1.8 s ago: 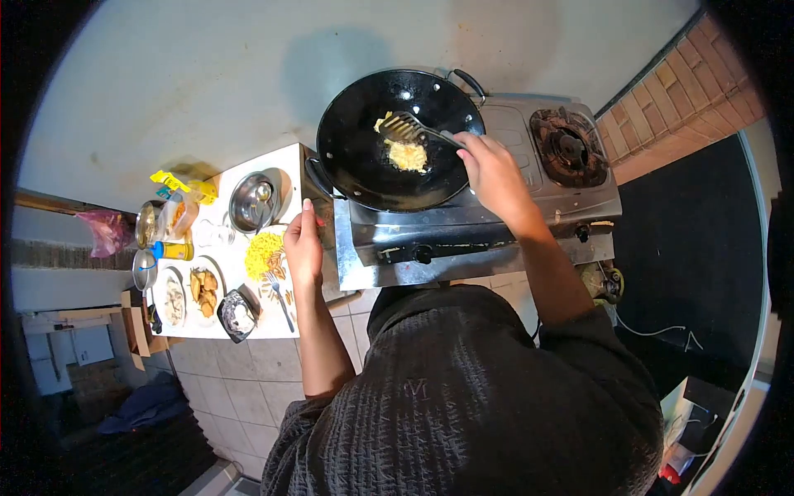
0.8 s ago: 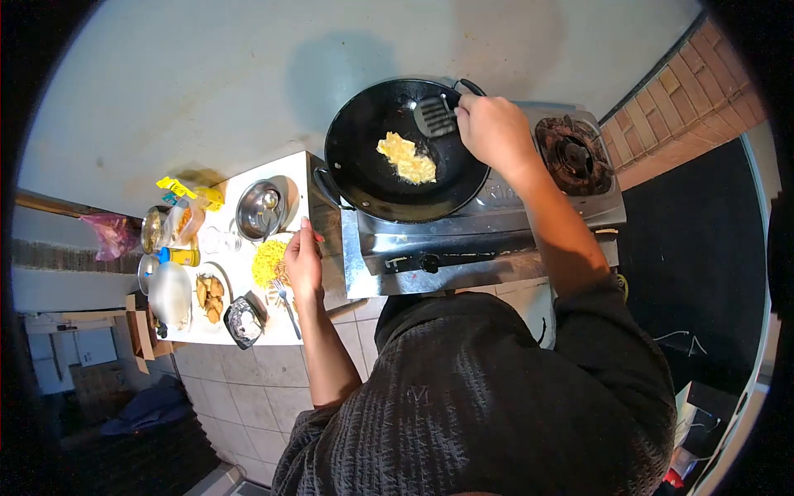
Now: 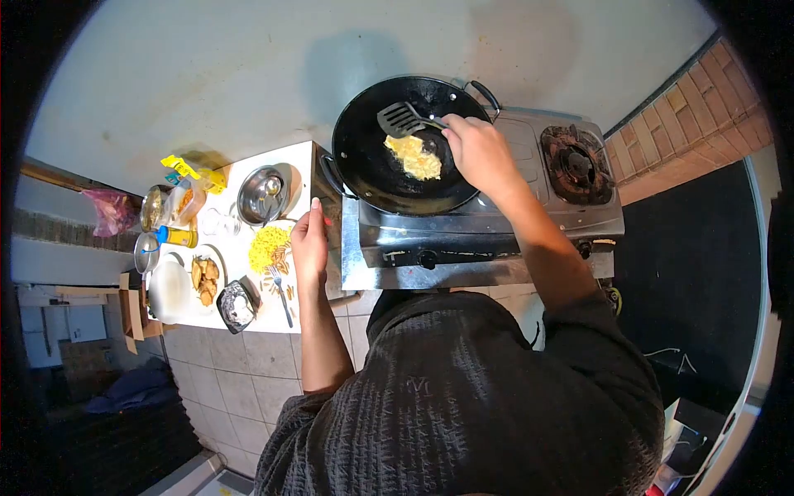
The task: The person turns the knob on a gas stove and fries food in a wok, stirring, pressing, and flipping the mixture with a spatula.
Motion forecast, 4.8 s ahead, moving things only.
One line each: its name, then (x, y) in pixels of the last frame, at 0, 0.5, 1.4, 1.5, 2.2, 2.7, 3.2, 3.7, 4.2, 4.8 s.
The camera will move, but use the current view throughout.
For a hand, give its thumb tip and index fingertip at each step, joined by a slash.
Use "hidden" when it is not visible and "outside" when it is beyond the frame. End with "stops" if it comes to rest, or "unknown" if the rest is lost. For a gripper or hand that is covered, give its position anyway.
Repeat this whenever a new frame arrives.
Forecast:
slotted metal spatula: (419, 120) (421, 126) (428, 123) (433, 128) (451, 135) (438, 139) (430, 134) (463, 114) (458, 133) (467, 139)
fried egg mixture: (413, 156) (413, 156) (413, 156) (413, 156) (417, 161) (409, 163) (414, 163) (417, 161) (416, 161) (423, 170)
right hand: (450, 131)/(452, 124) (451, 139)/(451, 130) (457, 138)/(457, 130) (463, 139)/(462, 132) (478, 115)/(481, 116) (468, 111)/(476, 117) (471, 121)/(471, 122) (480, 106)/(484, 106) (491, 109)/(496, 111) (510, 119)/(510, 116)

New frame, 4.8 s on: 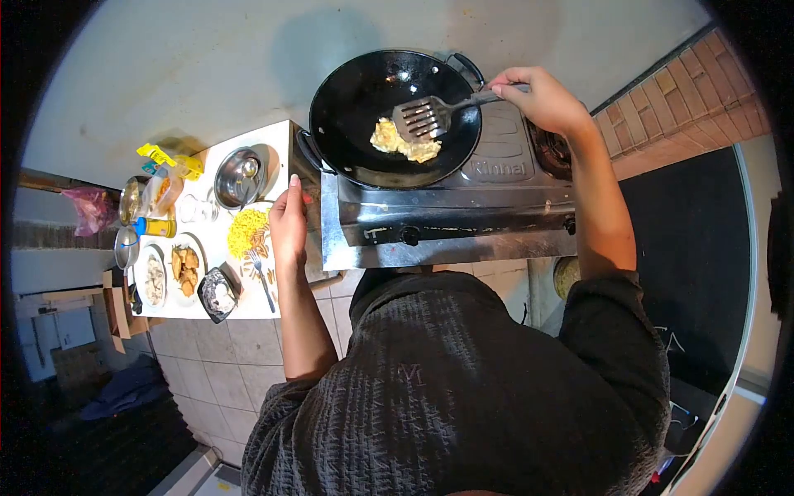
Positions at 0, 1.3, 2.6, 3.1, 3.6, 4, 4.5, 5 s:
slotted metal spatula: (450, 109) (437, 93) (455, 104) (452, 110) (442, 80) (433, 94) (438, 88) (425, 90)
left hand: (294, 178)/(307, 204) (285, 176)/(300, 201) (289, 173)/(302, 198) (289, 173)/(302, 198) (286, 182)/(300, 205) (286, 185)/(300, 210) (281, 187)/(296, 211) (278, 188)/(293, 212)
right hand: (496, 89)/(496, 87) (459, 84)/(464, 91) (479, 102)/(484, 107) (465, 117)/(472, 118) (462, 86)/(468, 91) (466, 95)/(468, 95) (461, 99)/(463, 96) (456, 102)/(459, 98)

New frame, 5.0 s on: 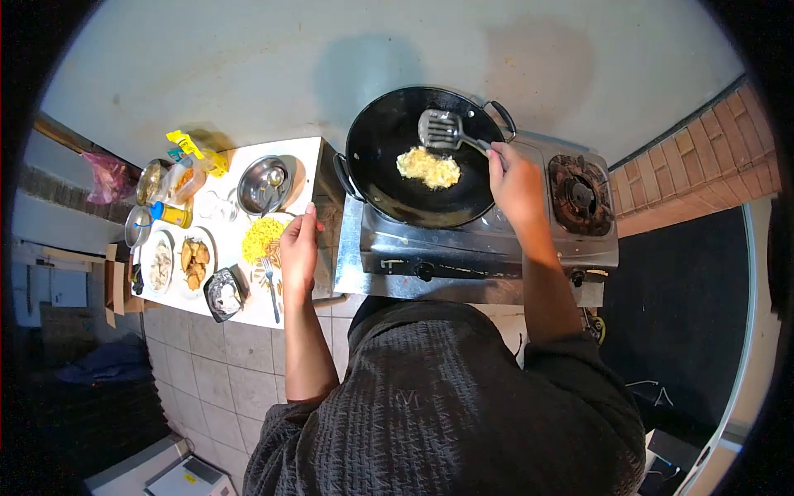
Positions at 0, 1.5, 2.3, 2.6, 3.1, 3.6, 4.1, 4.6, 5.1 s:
slotted metal spatula: (463, 136) (497, 135) (494, 133) (476, 133) (471, 140) (463, 141) (475, 143) (458, 140) (468, 146)
left hand: (310, 207)/(320, 232) (331, 166)/(331, 187) (337, 191)/(342, 215) (327, 177)/(332, 201) (322, 178)/(327, 200) (328, 179)/(331, 200) (327, 180)/(330, 201) (326, 177)/(329, 198) (328, 175)/(332, 194)
right hand: (491, 153)/(493, 149) (527, 197)/(536, 183) (528, 164)/(531, 152) (503, 150)/(505, 145) (498, 153)/(498, 151) (503, 155)/(502, 151) (496, 156)/(496, 153) stops

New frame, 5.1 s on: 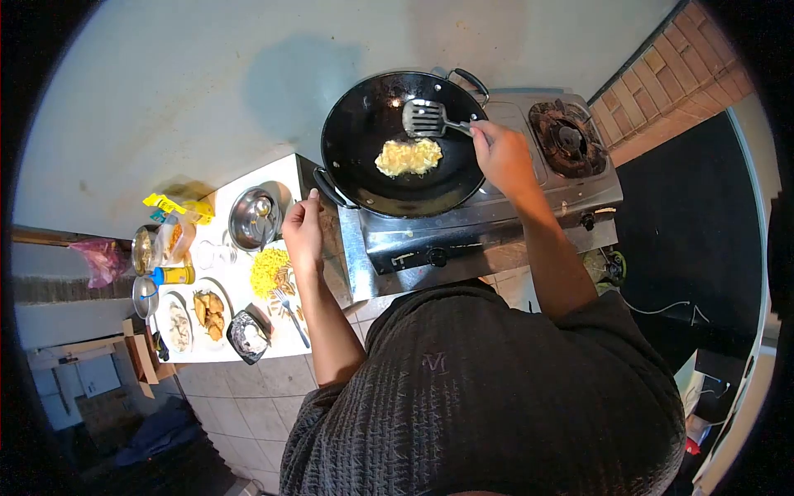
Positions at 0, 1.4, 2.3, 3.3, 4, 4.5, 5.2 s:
slotted metal spatula: (445, 123) (438, 114) (447, 114) (438, 120) (453, 118) (460, 114) (441, 137)
right hand: (477, 129)/(476, 126) (476, 129)/(475, 123) (475, 126)/(474, 121) (477, 124)/(476, 119) (476, 122)/(477, 118) (476, 98)/(477, 98) (473, 110)/(475, 111)

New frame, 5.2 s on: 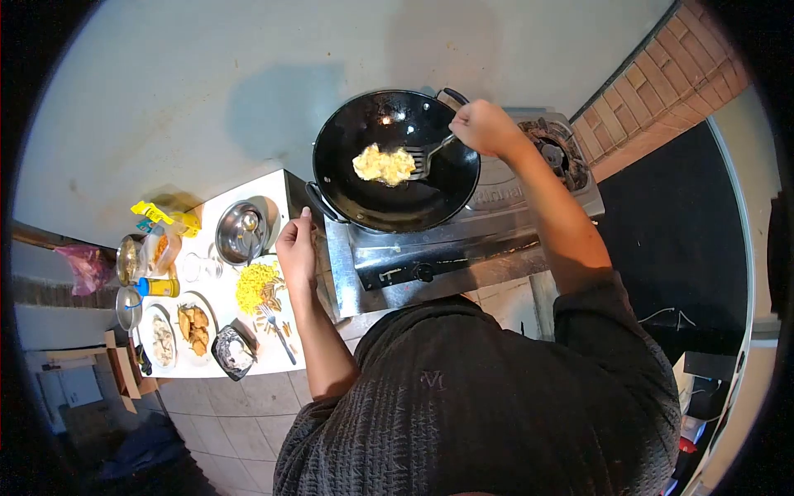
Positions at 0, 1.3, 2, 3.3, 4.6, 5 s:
fried egg mixture: (385, 165) (397, 175) (404, 177) (399, 170) stops
right hand: (461, 127)/(463, 129) (503, 189)/(494, 174) (487, 163)/(486, 158) (454, 114)/(455, 112) (477, 167)/(477, 159) (473, 163)/(473, 153)

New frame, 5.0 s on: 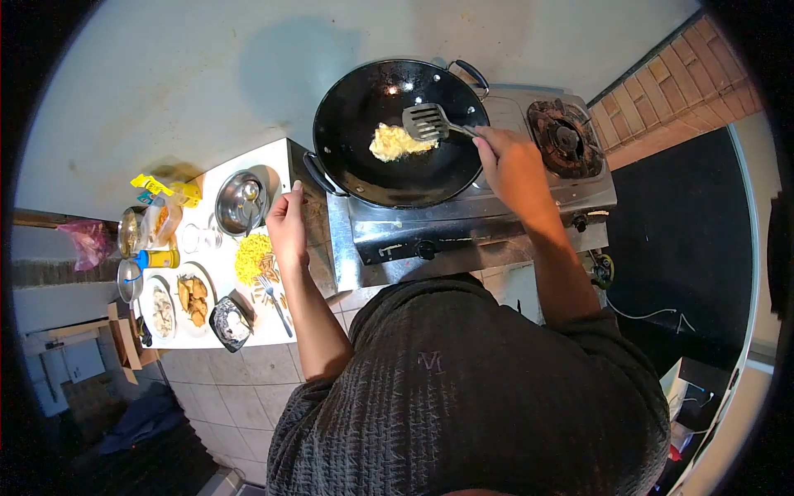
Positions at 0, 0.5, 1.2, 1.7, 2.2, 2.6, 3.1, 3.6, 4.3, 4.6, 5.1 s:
slotted metal spatula: (448, 125) (444, 134) (436, 131) (428, 116) (455, 128) (445, 123) (443, 135) (443, 106) (458, 115) (444, 103) (462, 108)
left hand: (296, 186)/(305, 204) (295, 186)/(305, 203) (296, 202)/(305, 221) (289, 220)/(300, 240) (305, 220)/(318, 240) (300, 223)/(314, 244) (302, 214)/(314, 236) (293, 194)/(302, 214) (296, 191)/(305, 209) (306, 184)/(315, 200) (299, 187)/(309, 194)
right hand: (482, 140)/(482, 130) (481, 149)/(481, 141) (467, 145)/(469, 138) (474, 134)/(474, 126) (496, 138)/(497, 130) (481, 137)/(481, 127) (484, 140)/(482, 136) (488, 121)/(487, 116) (475, 92)/(481, 95) (463, 90)/(466, 91) (494, 111)/(498, 103)

